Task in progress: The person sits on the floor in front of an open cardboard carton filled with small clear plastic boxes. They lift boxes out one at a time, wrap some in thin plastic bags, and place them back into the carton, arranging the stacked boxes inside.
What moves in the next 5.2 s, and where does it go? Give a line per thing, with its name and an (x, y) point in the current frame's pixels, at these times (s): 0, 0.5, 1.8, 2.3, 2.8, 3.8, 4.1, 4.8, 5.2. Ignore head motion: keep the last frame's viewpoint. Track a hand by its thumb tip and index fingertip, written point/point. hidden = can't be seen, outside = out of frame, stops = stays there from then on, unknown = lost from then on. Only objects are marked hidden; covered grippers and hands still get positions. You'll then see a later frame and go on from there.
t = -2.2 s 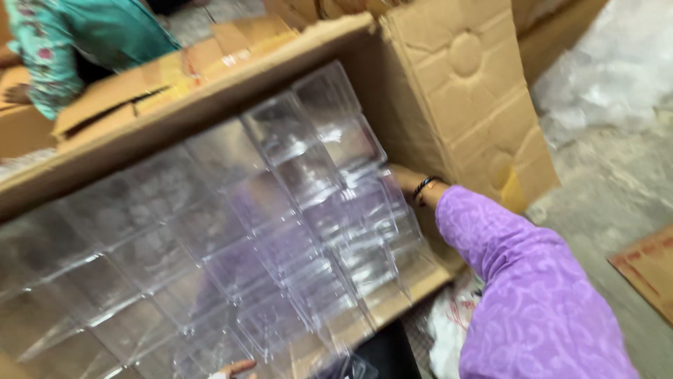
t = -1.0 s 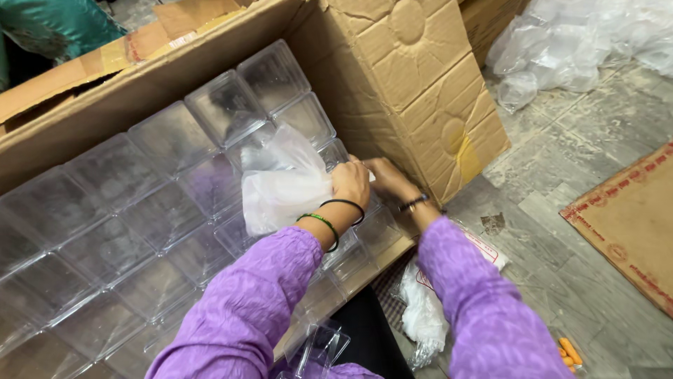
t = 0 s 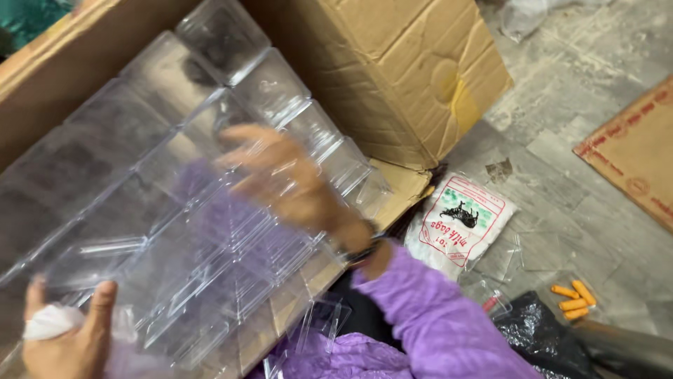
bunch of thin white plastic bags: (84, 335) (107, 340) hidden hidden hidden (161, 361) (178, 364) (173, 369) (292, 191)
clear plastic lid: (263, 174) (280, 168) stops
left hand: (112, 289)/(45, 287) (141, 304)/(87, 294) unknown
right hand: (243, 190)/(236, 157) (366, 215)/(379, 171) (315, 135)/(314, 136) (324, 143)/(326, 143) (344, 149)/(340, 139) (383, 158)/(367, 146) (367, 162)/(351, 151) (419, 169)/(376, 150) (413, 172)/(393, 156)

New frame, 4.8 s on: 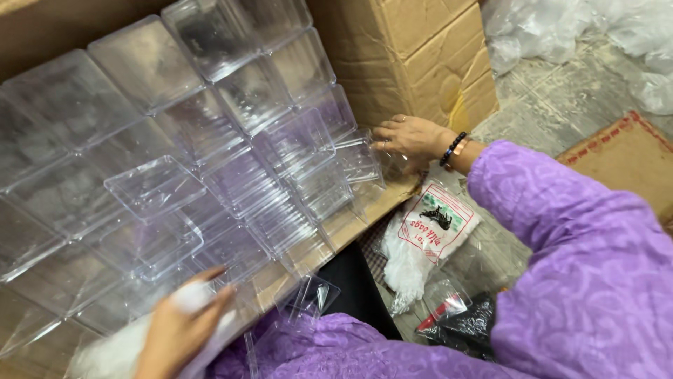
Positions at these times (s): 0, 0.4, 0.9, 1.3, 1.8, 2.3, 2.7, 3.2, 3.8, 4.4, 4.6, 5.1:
bunch of thin white plastic bags: (147, 337) (291, 173) (263, 164) (237, 226) (261, 321) outside outside outside outside outside outside outside
small clear plastic box: (387, 156) (389, 161) (399, 210) (317, 256) (301, 325) (278, 320) outside outside (216, 378) outside outside outside
left hand: (228, 295)/(221, 274) (373, 164)/(373, 132) (370, 166)/(361, 141) (316, 238)/(302, 230) (286, 313)/(300, 296) (235, 378)/(257, 303) outside outside/(190, 360) outside/(191, 342) outside/(196, 355) outside/(202, 350) outside/(229, 358)
right hand: (409, 171)/(373, 147) (406, 172)/(390, 155) (398, 232)/(421, 194) (336, 268)/(327, 240) (323, 361)/(338, 254) (298, 353)/(299, 295) outside outside outside/(234, 331) outside/(228, 360) outside/(228, 362) outside

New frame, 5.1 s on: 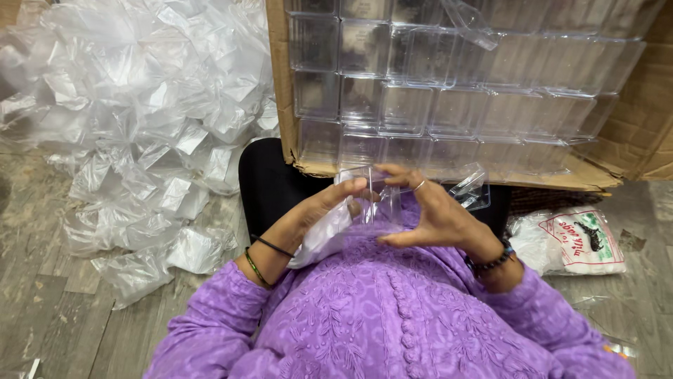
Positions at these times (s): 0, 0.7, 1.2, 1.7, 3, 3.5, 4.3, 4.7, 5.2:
bunch of thin white plastic bags: (321, 234) (328, 215) (328, 215) (328, 223) (292, 203) (328, 222) (340, 215) (325, 218) (362, 216)
small clear plastic box: (370, 198) (364, 189) (368, 187) (376, 193) (349, 105) (354, 102) stops
small clear plastic box: hidden hidden hidden hidden (387, 205) (382, 206) (396, 201) (377, 204) (388, 186)
clear plastic lid: hidden hidden hidden hidden (420, 207) (418, 210) (469, 258) (477, 235) (411, 186)
left hand: (359, 181)/(374, 188) (369, 187)/(363, 156) (369, 195)/(362, 160) (367, 174)/(384, 173) (298, 145)/(307, 151) (365, 198)/(360, 197) (407, 206)/(396, 203) (355, 184)/(367, 173) (395, 208)/(371, 145)
right hand: (386, 243)/(386, 174) (379, 201)/(382, 159) (381, 211)/(385, 162) (397, 233)/(395, 157) (356, 111)/(359, 76) (406, 226)/(404, 204) (457, 277)/(481, 234) (458, 250)/(475, 202) (396, 213)/(419, 159)

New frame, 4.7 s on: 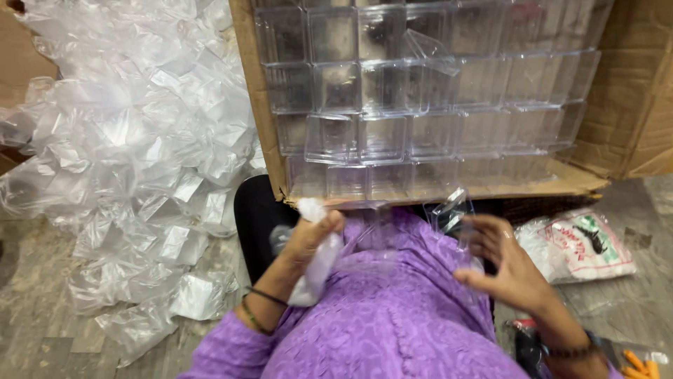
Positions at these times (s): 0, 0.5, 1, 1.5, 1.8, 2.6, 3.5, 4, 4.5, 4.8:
bunch of thin white plastic bags: (316, 253) (350, 247) (334, 241) (330, 236) (334, 241) (330, 243) (321, 234) (324, 235) (323, 231) (311, 234)
small clear plastic box: (363, 234) (370, 215) (358, 212) (359, 215) (361, 215) (359, 211) (349, 214) (349, 213) (339, 197) (348, 211)
clear plastic lid: (469, 253) (393, 212) (381, 211) (377, 215) (378, 214) (375, 209) (369, 212) (365, 211) hidden hidden
left hand: (340, 216)/(353, 202) (379, 236)/(353, 176) (369, 245)/(353, 161) (366, 258)/(357, 172) (368, 256)/(358, 174) (338, 189)/(366, 191) (360, 249)/(345, 174) (368, 255)/(349, 176) (346, 211)/(334, 166) (330, 234)/(328, 173)
right hand: (451, 271)/(464, 219) (382, 240)/(399, 185) (373, 253)/(386, 188) (377, 261)/(389, 193) (381, 260)/(391, 195) (378, 251)/(379, 191) (377, 257)/(380, 195) (373, 262)/(373, 198) (364, 236)/(367, 188) (366, 211)/(354, 188)

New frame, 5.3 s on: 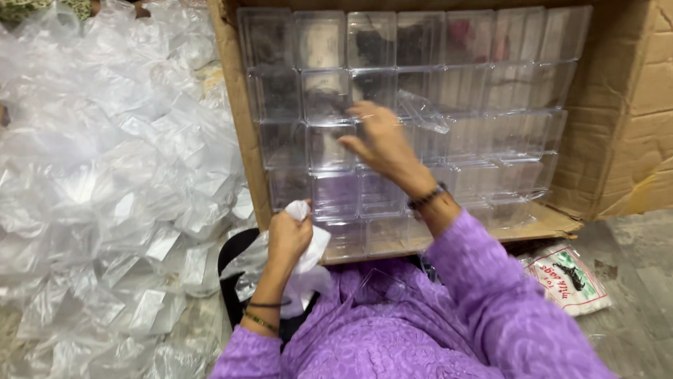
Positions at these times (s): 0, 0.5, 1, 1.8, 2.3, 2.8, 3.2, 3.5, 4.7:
bunch of thin white plastic bags: (300, 258) (295, 178) (357, 227) (329, 299) (325, 289) (336, 299) (326, 301) (328, 302) (320, 300)
clear plastic lid: (424, 111) (510, 136) (410, 186) (365, 254) (388, 249) (371, 266) (361, 265) (363, 262) (370, 251)
small clear plastic box: (330, 132) (333, 147) stops
small clear plastic box: hidden (394, 151) (360, 186) (343, 249) (342, 244) (347, 263) (341, 255) stops
left hand: (306, 212)/(308, 201) (388, 157)/(370, 154) (385, 197)/(360, 173) (348, 279)/(330, 223) (341, 262)/(327, 211) (365, 293)/(340, 224) (350, 278)/(332, 223) (349, 282)/(333, 225) (345, 285)/(324, 225)
right hand: (344, 142)/(354, 110) (497, 157)/(519, 134) (404, 201)/(422, 178) (372, 245)/(357, 222) (383, 265)/(386, 208) (367, 308)/(377, 243) (358, 296)/(362, 240) (362, 298)/(361, 243) (368, 281)/(376, 236)

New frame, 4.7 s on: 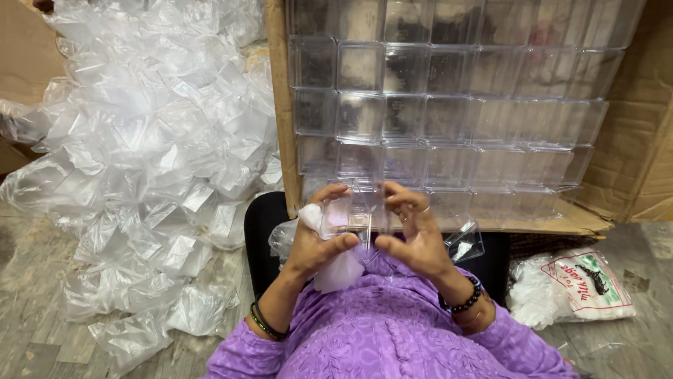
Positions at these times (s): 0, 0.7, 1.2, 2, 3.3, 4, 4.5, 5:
bunch of thin white plastic bags: (331, 253) (336, 261) (336, 263) (326, 259) (333, 259) (306, 260) (379, 256) (342, 263)
clear plastic lid: (383, 214) (373, 224) (373, 228) (377, 223) (372, 235) (406, 119) stops
small clear plastic box: (353, 214) (353, 223) (354, 227) (364, 223) (365, 231) (406, 122) stops
left hand: (356, 240)/(343, 187) (364, 259)/(350, 195) (365, 267)/(355, 197) (359, 226)/(363, 191) (350, 241)/(355, 191) (316, 217)/(307, 236) (405, 240)/(400, 217) (359, 241)/(376, 210)
right hand: (378, 242)/(391, 202) (368, 268)/(384, 221) (371, 273)/(384, 224) (382, 262)/(378, 207) (393, 234)/(378, 204) (445, 140)/(462, 110) (433, 253)/(470, 213) (462, 233)/(450, 217)

